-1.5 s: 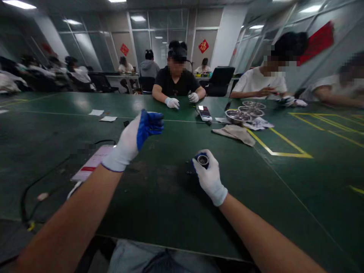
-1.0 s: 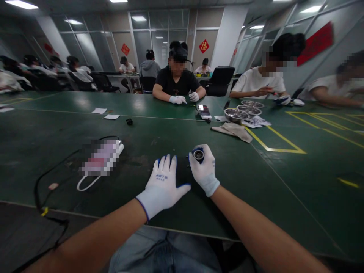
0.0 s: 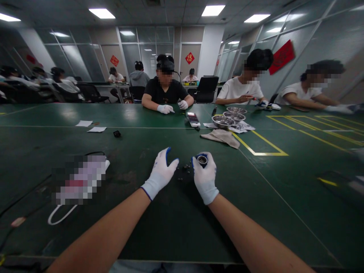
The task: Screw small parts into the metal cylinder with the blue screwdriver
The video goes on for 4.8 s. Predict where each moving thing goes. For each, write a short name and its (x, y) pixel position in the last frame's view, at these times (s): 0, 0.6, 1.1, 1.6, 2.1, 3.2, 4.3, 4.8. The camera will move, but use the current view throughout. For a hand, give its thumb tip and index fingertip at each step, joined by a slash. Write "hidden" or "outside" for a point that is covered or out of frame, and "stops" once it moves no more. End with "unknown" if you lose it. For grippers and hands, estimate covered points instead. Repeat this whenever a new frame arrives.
metal cylinder connector: (202, 160) (200, 161) (204, 160) (195, 165) (190, 166) (183, 172) (189, 169) (186, 175)
left hand: (176, 160)/(169, 148) (188, 171)/(178, 152) (159, 141)/(151, 134) (167, 144)/(165, 139) (180, 170)/(185, 156) (180, 174)/(182, 174) (176, 174)/(179, 171) (179, 175)/(180, 173)
right hand: (194, 157)/(197, 158) (193, 158)/(195, 159) (195, 157)/(198, 158) (186, 162)/(189, 162) (182, 165)/(185, 164) (177, 173)/(177, 171) (175, 172)/(179, 175) (173, 182)/(180, 181)

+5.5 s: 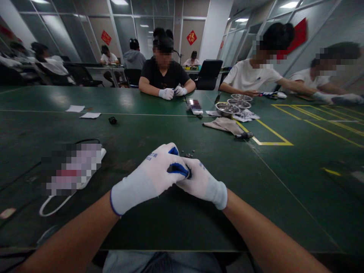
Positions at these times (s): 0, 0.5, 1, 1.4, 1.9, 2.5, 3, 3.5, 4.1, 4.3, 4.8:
metal cylinder connector: (187, 172) (187, 171) (186, 171) (192, 158) (191, 157) (188, 165) (188, 166) (187, 161) (189, 158) (189, 160) (186, 163)
left hand: (182, 173)/(183, 180) (184, 171)/(184, 177) (184, 170)/(183, 176) (169, 163)/(169, 158) (172, 158)/(175, 155) (182, 167)/(183, 166) (187, 165)/(184, 170) (183, 158)/(180, 149) (186, 165)/(191, 160) (187, 167)/(190, 162) (182, 163)/(184, 165)
right hand: (171, 180)/(169, 176) (172, 176)/(174, 174) (173, 174)/(176, 174) (180, 160)/(183, 157) (181, 158)/(184, 157) (176, 169)/(182, 169) (176, 170)/(181, 168) (179, 163)/(181, 161) (181, 161)/(183, 158) (179, 162)/(181, 159) (177, 165)/(182, 165)

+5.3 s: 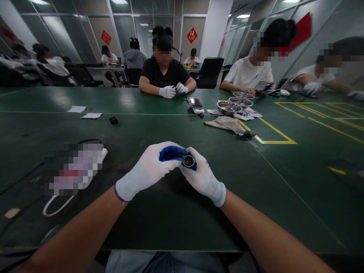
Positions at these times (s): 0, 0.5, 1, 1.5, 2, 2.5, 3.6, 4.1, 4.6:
left hand: (182, 162)/(185, 153) (186, 168)/(184, 167) (187, 166)/(187, 171) (185, 164)/(183, 159) (186, 161)/(186, 156) (188, 168)/(193, 161) (183, 170)/(187, 167) (184, 173)/(188, 169) (185, 173)/(190, 168)

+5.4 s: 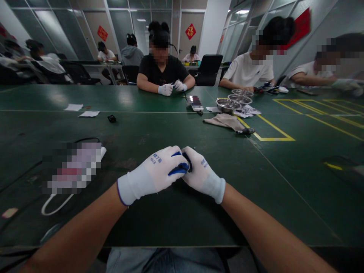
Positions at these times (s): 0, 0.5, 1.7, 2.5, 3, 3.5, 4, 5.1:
metal cylinder connector: (187, 165) (189, 161) (187, 161) (196, 156) (195, 154) (198, 158) (214, 143) (210, 144)
left hand: (184, 172)/(187, 170) (183, 162)/(185, 157) (183, 165)/(183, 156) (177, 156)/(179, 153) (179, 157)/(181, 150) (165, 145)/(167, 136) (189, 125)/(190, 120) (191, 136)/(194, 134)
right hand: (177, 169)/(179, 164) (178, 163)/(182, 160) (176, 167)/(181, 163) (180, 154)/(178, 156) (180, 154)/(182, 156) (190, 144)/(192, 145) (200, 136)/(202, 140) (199, 137)/(200, 140)

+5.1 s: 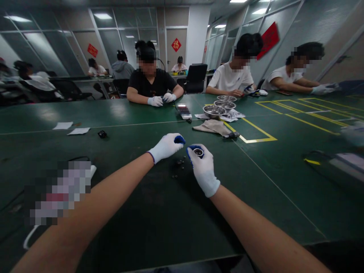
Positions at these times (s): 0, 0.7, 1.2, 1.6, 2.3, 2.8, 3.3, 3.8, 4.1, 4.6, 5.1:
metal cylinder connector: (198, 153) (181, 170) (182, 169) (179, 172) (177, 182) (176, 189) (177, 189) (178, 184) (175, 184) (180, 175) (186, 171)
left hand: (182, 145)/(184, 143) (162, 167)/(165, 162) (160, 166)/(164, 160) (164, 168)/(166, 164) (172, 183)/(175, 183) (174, 189)/(173, 196) (174, 190)/(173, 197) (175, 180)/(174, 184) (175, 184)/(172, 176) (162, 168)/(165, 160) (164, 163)/(165, 159)
right hand: (187, 147)/(189, 149) (165, 173)/(163, 167) (166, 170)/(165, 167) (167, 176)/(166, 171) (167, 187)/(170, 185) (163, 195)/(161, 190) (164, 196)/(160, 192) (164, 189)/(166, 185) (164, 190)/(167, 188) (172, 179)/(173, 176) (174, 171)/(177, 169)

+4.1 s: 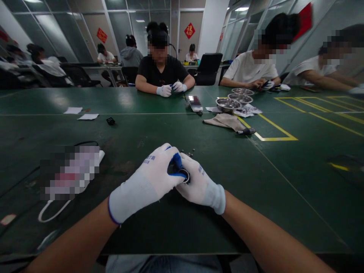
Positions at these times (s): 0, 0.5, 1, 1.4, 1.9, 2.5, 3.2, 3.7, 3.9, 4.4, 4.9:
metal cylinder connector: (184, 175) (190, 167) (196, 163) (193, 165) (192, 173) (191, 178) (188, 166) (175, 143) (164, 142) (167, 142) (174, 129)
left hand: (183, 176)/(180, 167) (169, 159)/(172, 151) (171, 154)/(172, 150) (176, 156)/(180, 145) (184, 172)/(186, 170) (185, 176)/(187, 183) (181, 163)/(181, 153) (179, 151)/(178, 138) (165, 147)/(165, 135) (166, 152)/(166, 143) (176, 139)/(172, 131)
right hand: (171, 180)/(175, 178) (180, 171)/(182, 167) (182, 163)/(187, 160) (182, 166)/(187, 164) (178, 175)/(184, 173) (173, 179)/(178, 175) (176, 171)/(181, 163) (184, 161)/(193, 130) (211, 141)/(218, 129) (231, 136)/(235, 132) (243, 135)/(248, 131)

